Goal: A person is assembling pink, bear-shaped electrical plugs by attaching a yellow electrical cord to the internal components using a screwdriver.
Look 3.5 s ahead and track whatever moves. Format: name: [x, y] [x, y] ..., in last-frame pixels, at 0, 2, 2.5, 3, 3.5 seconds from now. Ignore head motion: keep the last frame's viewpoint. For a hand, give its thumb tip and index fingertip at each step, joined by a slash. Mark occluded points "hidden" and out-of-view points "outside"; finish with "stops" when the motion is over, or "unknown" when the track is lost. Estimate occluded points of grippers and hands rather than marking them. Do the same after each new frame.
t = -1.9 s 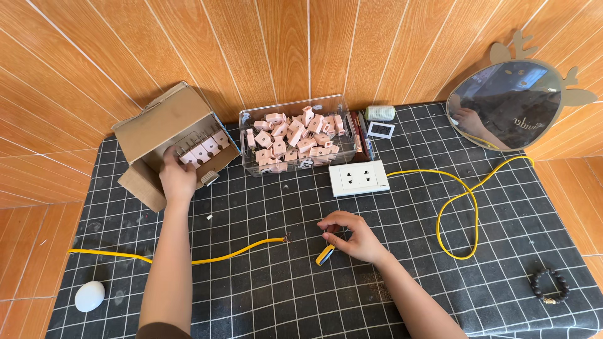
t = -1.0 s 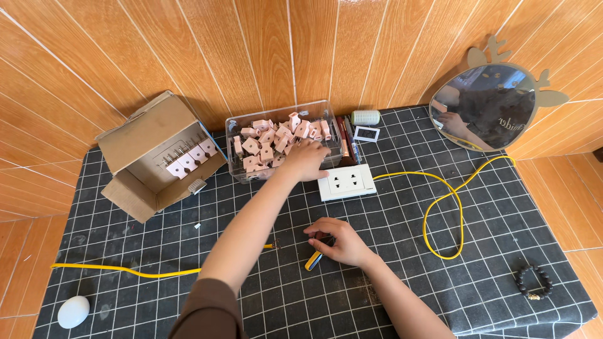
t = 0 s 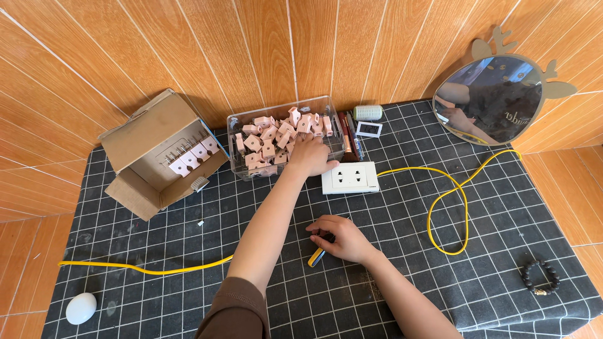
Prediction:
yellow-handled screwdriver: [318, 255] [329, 243] [329, 243] [323, 252] [301, 272]
pink plug body with prongs: hidden [321, 250] [348, 237] [363, 230] hidden
left hand: [335, 164]/[327, 155] [316, 256]/[326, 244] [336, 272]/[342, 259] [322, 260]/[326, 245] [302, 278]/[307, 267]
right hand: [312, 238]/[310, 233] outside [334, 269]/[326, 256] [359, 207]/[346, 206] [358, 187]/[357, 196]

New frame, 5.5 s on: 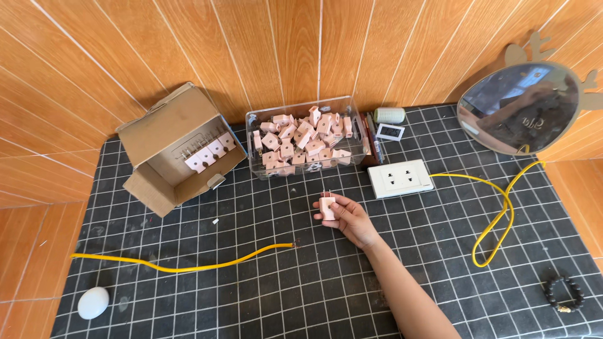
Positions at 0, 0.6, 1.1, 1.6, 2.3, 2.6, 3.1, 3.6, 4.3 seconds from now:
pink plug body with prongs: [328, 208] [336, 202] [337, 195] [337, 193] [335, 194] [336, 193] [335, 197] [339, 190] [341, 190]
left hand: [300, 321]/[302, 325] [298, 213]/[295, 203] [302, 218]/[300, 207] [299, 217]/[297, 208] [299, 219]/[298, 213] [296, 215]/[298, 211] [290, 215]/[294, 209] [301, 219]/[300, 207] [302, 221]/[304, 211]
right hand: [334, 203]/[322, 193] [337, 205]/[331, 186] [348, 191]/[334, 180] [347, 195]/[338, 177] [342, 199]/[337, 180] [340, 201]/[338, 181] [335, 206]/[337, 184] [346, 197]/[344, 178] [348, 197]/[341, 178]

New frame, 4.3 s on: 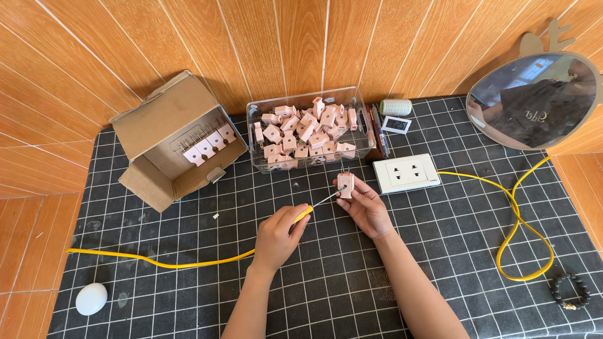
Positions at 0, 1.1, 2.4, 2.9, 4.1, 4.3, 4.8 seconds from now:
left hand: [305, 217]/[307, 207] [296, 211]/[305, 204] [294, 207]/[298, 203] [296, 213]/[299, 201] [299, 211]/[299, 199] [292, 203]/[299, 207] [297, 206]/[301, 206]
right hand: [352, 192]/[345, 173] [348, 201]/[350, 180] [342, 204]/[345, 181] stops

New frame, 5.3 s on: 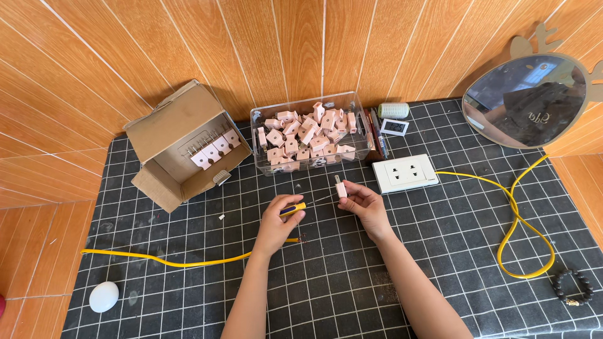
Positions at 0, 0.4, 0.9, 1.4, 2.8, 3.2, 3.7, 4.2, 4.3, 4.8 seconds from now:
pink plug body with prongs: [341, 190] [340, 190] [339, 190] [338, 193] [365, 193] stops
left hand: [302, 211]/[302, 200] [301, 211]/[301, 199] [299, 209]/[300, 201] [295, 205]/[296, 200] [296, 205]/[298, 198] [295, 203]/[297, 197] [293, 203]/[295, 197] stops
right hand: [340, 200]/[343, 181] [339, 201]/[343, 182] [339, 200]/[342, 183] [339, 202]/[342, 187] [360, 201]/[366, 186] [329, 202]/[340, 179] [328, 200]/[341, 179] [330, 208]/[341, 188] [325, 214]/[335, 191] [314, 230]/[328, 197]

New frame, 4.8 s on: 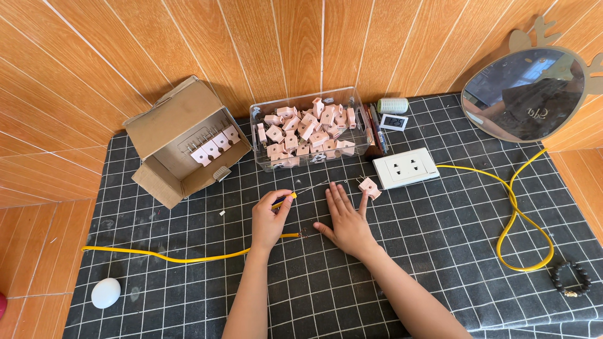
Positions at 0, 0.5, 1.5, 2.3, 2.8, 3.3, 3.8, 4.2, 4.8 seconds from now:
right hand: [313, 225]/[327, 192] [304, 239]/[320, 203] [311, 224]/[328, 194] unknown

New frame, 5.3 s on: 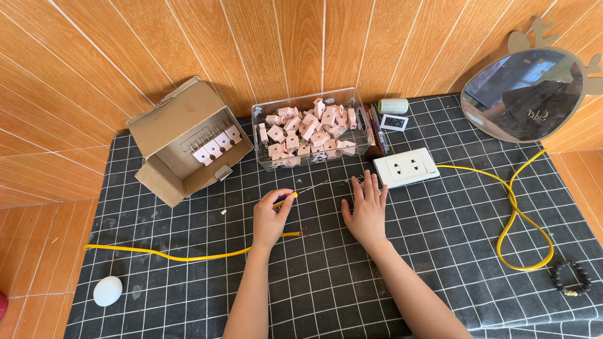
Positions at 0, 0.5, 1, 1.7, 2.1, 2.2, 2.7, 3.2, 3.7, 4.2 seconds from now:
right hand: [344, 202]/[353, 180] [351, 204]/[351, 184] [350, 205]/[346, 186] [340, 210]/[336, 191] [334, 211]/[334, 193] [333, 211]/[334, 194] [341, 201]/[343, 185] [355, 196]/[354, 184] [354, 195]/[355, 186] [326, 225]/[329, 203]

